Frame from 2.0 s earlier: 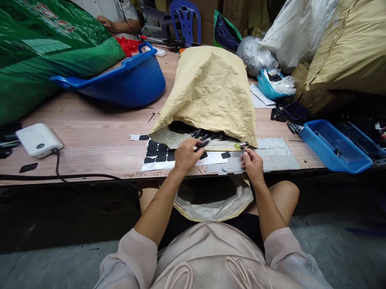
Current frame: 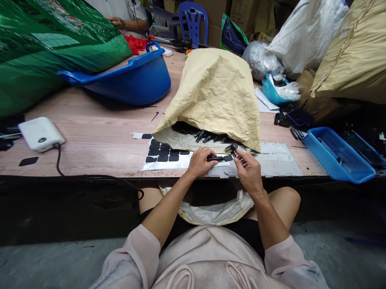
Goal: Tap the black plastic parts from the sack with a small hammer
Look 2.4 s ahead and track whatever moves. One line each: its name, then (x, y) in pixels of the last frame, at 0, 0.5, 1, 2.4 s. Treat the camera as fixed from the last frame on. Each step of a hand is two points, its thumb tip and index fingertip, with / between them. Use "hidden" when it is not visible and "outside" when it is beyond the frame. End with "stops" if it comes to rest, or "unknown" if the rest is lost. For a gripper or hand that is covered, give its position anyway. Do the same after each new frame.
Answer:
small hammer: (239, 159) (236, 160) (244, 157) (248, 161)
left hand: (215, 161)/(215, 158) (215, 162)/(216, 159) (215, 162)/(216, 159) (214, 196)/(218, 192)

